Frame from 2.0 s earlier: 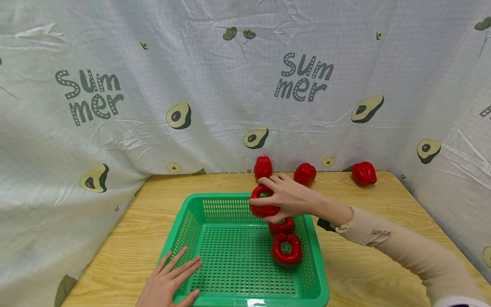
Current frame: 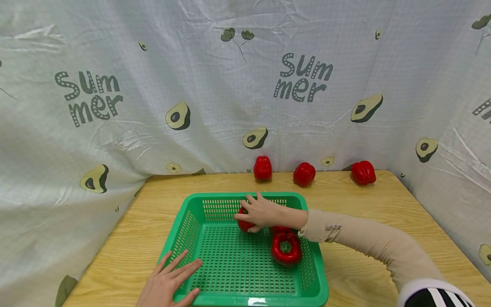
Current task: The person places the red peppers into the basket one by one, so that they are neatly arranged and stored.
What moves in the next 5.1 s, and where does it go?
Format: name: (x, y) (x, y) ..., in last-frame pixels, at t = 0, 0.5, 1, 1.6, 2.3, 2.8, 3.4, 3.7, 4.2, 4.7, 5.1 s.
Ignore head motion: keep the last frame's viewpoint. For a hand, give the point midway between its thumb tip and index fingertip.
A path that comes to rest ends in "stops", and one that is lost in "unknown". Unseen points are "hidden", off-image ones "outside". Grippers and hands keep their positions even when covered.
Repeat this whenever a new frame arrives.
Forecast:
right hand: (237, 224) (240, 226) (241, 228) (242, 229) (244, 221) (258, 213) (286, 204) (302, 194) (317, 181) (308, 178) (301, 175)

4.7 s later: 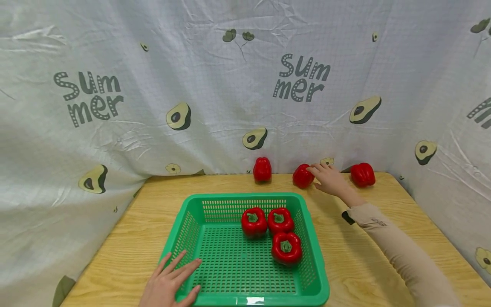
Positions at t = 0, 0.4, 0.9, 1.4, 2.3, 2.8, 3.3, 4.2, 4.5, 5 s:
red bell pepper: (303, 176) (303, 176) (303, 176) (303, 175) (304, 176) (308, 178) (310, 179) (315, 187) (314, 191) (319, 198)
right hand: (307, 177) (300, 175) (297, 175) (296, 172) (299, 175) (302, 177) (305, 181) (307, 190) (307, 195) (315, 201)

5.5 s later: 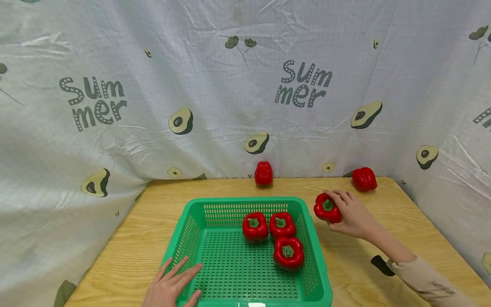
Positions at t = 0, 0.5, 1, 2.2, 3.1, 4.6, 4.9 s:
red bell pepper: (328, 207) (331, 208) (319, 209) (258, 215) (231, 213) (226, 225) (227, 226)
left hand: (200, 277) (200, 277) (200, 278) (201, 278) (202, 277) (202, 262) (202, 261)
right hand: (323, 208) (324, 207) (310, 208) (247, 216) (220, 214) (216, 227) (217, 227)

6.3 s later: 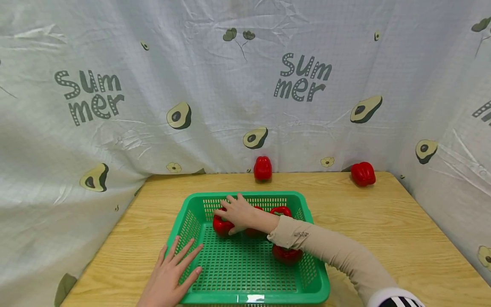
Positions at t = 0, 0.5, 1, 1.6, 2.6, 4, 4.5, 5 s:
right hand: (217, 223) (219, 218) (238, 208) (278, 193) (344, 174) (353, 171) (353, 174) (351, 180)

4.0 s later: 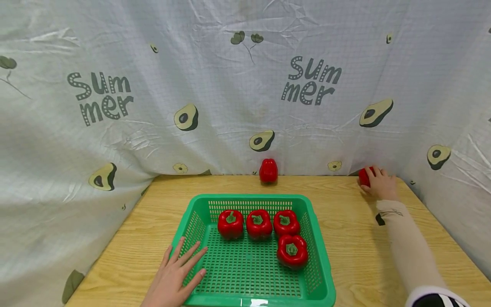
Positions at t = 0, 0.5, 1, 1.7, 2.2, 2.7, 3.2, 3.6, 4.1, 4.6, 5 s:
red bell pepper: (370, 177) (370, 179) (367, 183) (366, 185) (364, 189) (361, 188) (349, 188) (336, 188) (325, 191) (312, 199) (298, 208)
right hand: (361, 176) (361, 179) (359, 185) (356, 186) (355, 189) (350, 188) (341, 188) (326, 189) (316, 193) (303, 202) (291, 213)

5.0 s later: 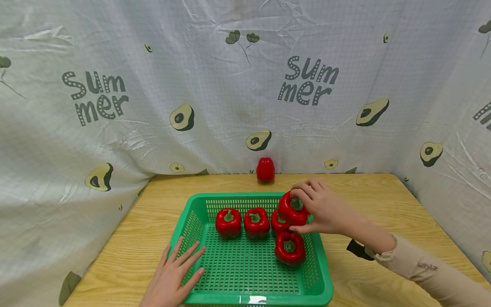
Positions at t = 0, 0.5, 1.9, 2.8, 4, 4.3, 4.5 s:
red bell pepper: (294, 209) (277, 219) (260, 239) (259, 246) (256, 251) stops
right hand: (287, 213) (265, 223) (252, 248) (253, 255) (255, 253) (260, 247) (264, 240)

